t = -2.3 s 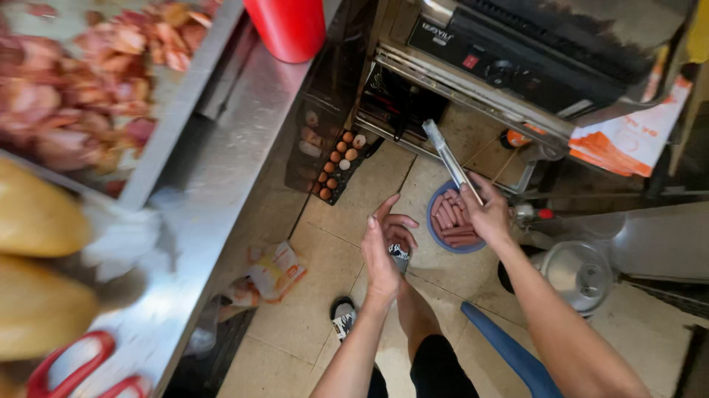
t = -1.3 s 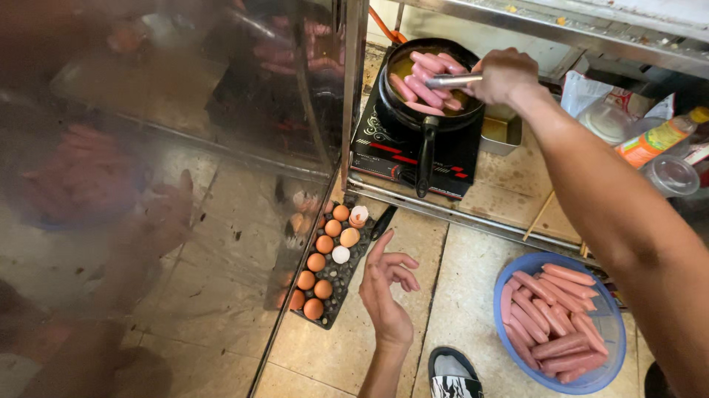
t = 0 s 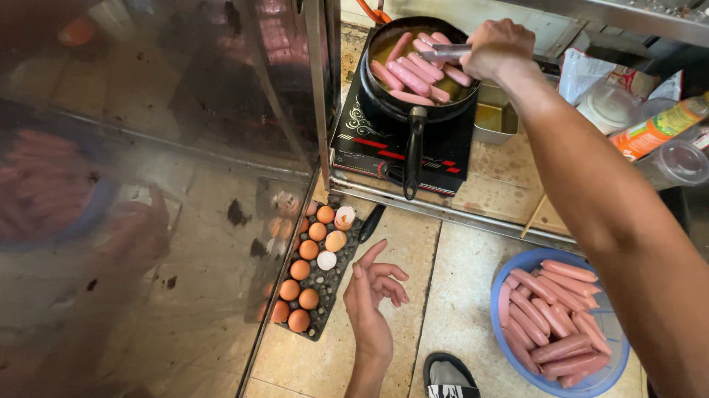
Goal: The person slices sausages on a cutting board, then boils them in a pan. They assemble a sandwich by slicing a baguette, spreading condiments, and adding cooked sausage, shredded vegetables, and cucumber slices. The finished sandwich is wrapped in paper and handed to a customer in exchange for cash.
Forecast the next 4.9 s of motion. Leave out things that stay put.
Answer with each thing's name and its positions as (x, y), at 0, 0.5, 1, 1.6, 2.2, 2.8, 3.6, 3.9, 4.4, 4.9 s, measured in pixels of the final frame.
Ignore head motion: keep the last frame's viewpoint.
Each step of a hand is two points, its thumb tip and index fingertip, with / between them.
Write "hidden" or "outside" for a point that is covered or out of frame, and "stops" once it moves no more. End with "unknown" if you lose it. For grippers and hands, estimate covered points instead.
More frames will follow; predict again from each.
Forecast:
metal tongs: (446, 52) (422, 49) (439, 69) (458, 84) (489, 80) (485, 82) (462, 89) (442, 69) (441, 60) (483, 76)
pink sausage: hidden hidden hidden (427, 66) (433, 72) (433, 79) (441, 82) stops
right hand: (472, 63)/(472, 58) (442, 55)/(442, 52) (459, 81)/(463, 69) (476, 97)/(474, 79) (513, 94)/(511, 73) (509, 96)/(505, 76) (481, 99)/(477, 80) (462, 81)/(463, 70) (456, 71)/(456, 59) (502, 84)/(503, 71)

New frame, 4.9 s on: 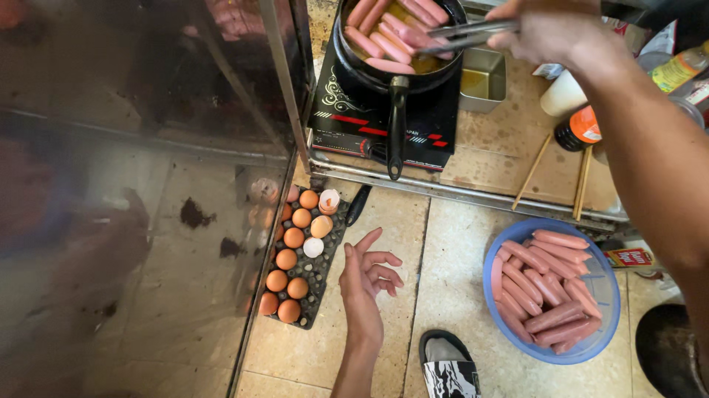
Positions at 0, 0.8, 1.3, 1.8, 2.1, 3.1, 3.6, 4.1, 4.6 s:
metal tongs: (469, 35) (477, 39) (461, 53) (435, 38) (399, 47) (461, 21) (454, 31) (563, 207) (568, 302)
pink sausage: (427, 42) (435, 56) (434, 57) (434, 57) (434, 57) (434, 57) (434, 57) hidden hidden
left hand: (346, 248)/(380, 231) (351, 248)/(385, 234) (358, 247)/(387, 235) (365, 246)/(394, 236) (370, 247)/(398, 237) (368, 246)/(397, 238) (375, 249)/(403, 240) (416, 264)/(446, 247) (448, 283)/(463, 254)
right hand: (489, 42)/(489, 28) (503, 21)/(519, 35) (489, 59)/(475, 37) (453, 53)/(450, 38) (418, 62)/(412, 44) (475, 40)/(477, 28) (469, 60)/(476, 35) (553, 252)/(557, 245) (563, 332)/(596, 318)

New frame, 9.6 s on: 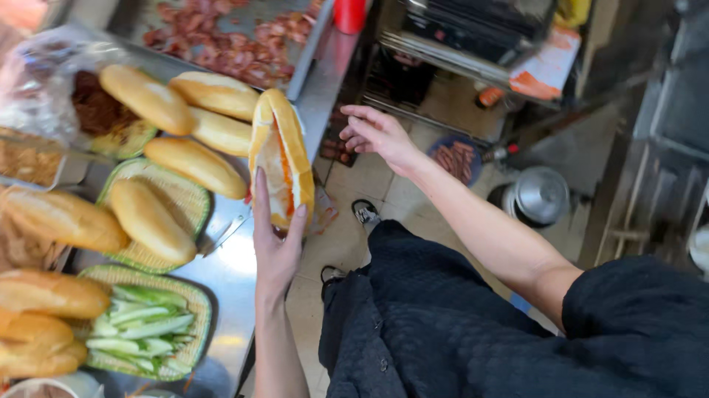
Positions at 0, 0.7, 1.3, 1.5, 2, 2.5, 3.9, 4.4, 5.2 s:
metal tongs: hidden (474, 161) (459, 166) (462, 164) (426, 161) (326, 130) (257, 44) stops
split baguette with red sauce: (281, 158) (439, 173) (400, 181) (396, 184) (394, 150) (116, 252) (57, 251) stops
plain pale baguette: (152, 221) (152, 221) (152, 221) (152, 221) (152, 221) (152, 221) (186, 217) (132, 313) (130, 256)
red-handled scissors: (233, 228) (233, 228) (233, 228) (233, 228) (233, 228) (233, 228) (259, 195) (263, 220) (221, 272)
left hand: (303, 210)/(259, 173) (441, 202)/(424, 175) (415, 211)/(391, 189) (409, 214)/(385, 192) (422, 189)/(380, 160) (180, 243)/(98, 265) (187, 220)/(174, 227) (101, 375)/(99, 322) (101, 303)/(103, 276)
right hand: (357, 124)/(346, 114) (474, 197)/(467, 195) (452, 178)/(473, 169) (451, 176)/(464, 169) (425, 181)/(420, 180) (354, 164)/(344, 154) (283, 173)/(264, 170) (283, 218)/(276, 204) (244, 254)/(244, 263)

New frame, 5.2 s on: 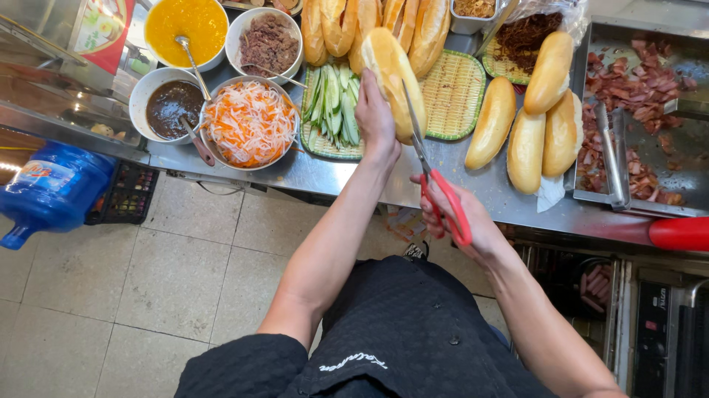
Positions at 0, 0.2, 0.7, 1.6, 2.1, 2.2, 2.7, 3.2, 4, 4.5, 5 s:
plain pale baguette: (393, 84) (381, 86) (394, 97) (442, 143) (579, 280) (594, 294) (623, 300) (563, 232) (368, 141) (307, 89) (299, 81)
red-handled scissors: (428, 172) (415, 168) (423, 157) (451, 186) (453, 175) stops
left hand: (359, 72)/(369, 65) (352, 72)/(363, 67) (375, 85)/(368, 74) (435, 130)/(442, 125) (581, 286)/(583, 255) (597, 298)/(596, 269) (622, 304)/(610, 273) (561, 254)/(560, 207) unknown
right hand: (434, 186)/(411, 183) (414, 184)/(399, 179) (425, 165)/(403, 169) (458, 193)/(468, 177) (608, 313)/(606, 302) (618, 320)/(616, 311) (642, 315)/(641, 308) (574, 246)/(571, 219) (379, 127)/(378, 106) (312, 93)/(329, 43) (310, 98)/(316, 21)

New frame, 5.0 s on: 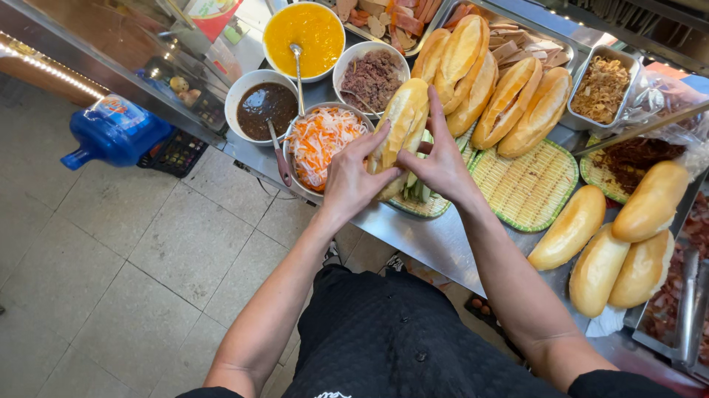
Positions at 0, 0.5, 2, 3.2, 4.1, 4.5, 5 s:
plain pale baguette: (399, 137) (366, 109) (230, 102) (237, 106) (272, 82) (252, 74) (258, 91)
long metal sauce spoon: (298, 76) (298, 76) (308, 53) (304, 61) (312, 54) (276, 143) (289, 74)
left hand: (397, 173)/(384, 121) (349, 141)/(360, 107) (264, 147)/(203, 89) (269, 154)/(213, 92) (290, 140)/(247, 65) (272, 131)/(234, 63) (288, 144)/(238, 75)
right hand: (402, 154)/(436, 84) (387, 131)/(382, 93) (311, 64)/(318, 47) (328, 58)/(323, 61) (352, 76)/(342, 69) (325, 162)/(312, 151) (370, 123)/(384, 92)

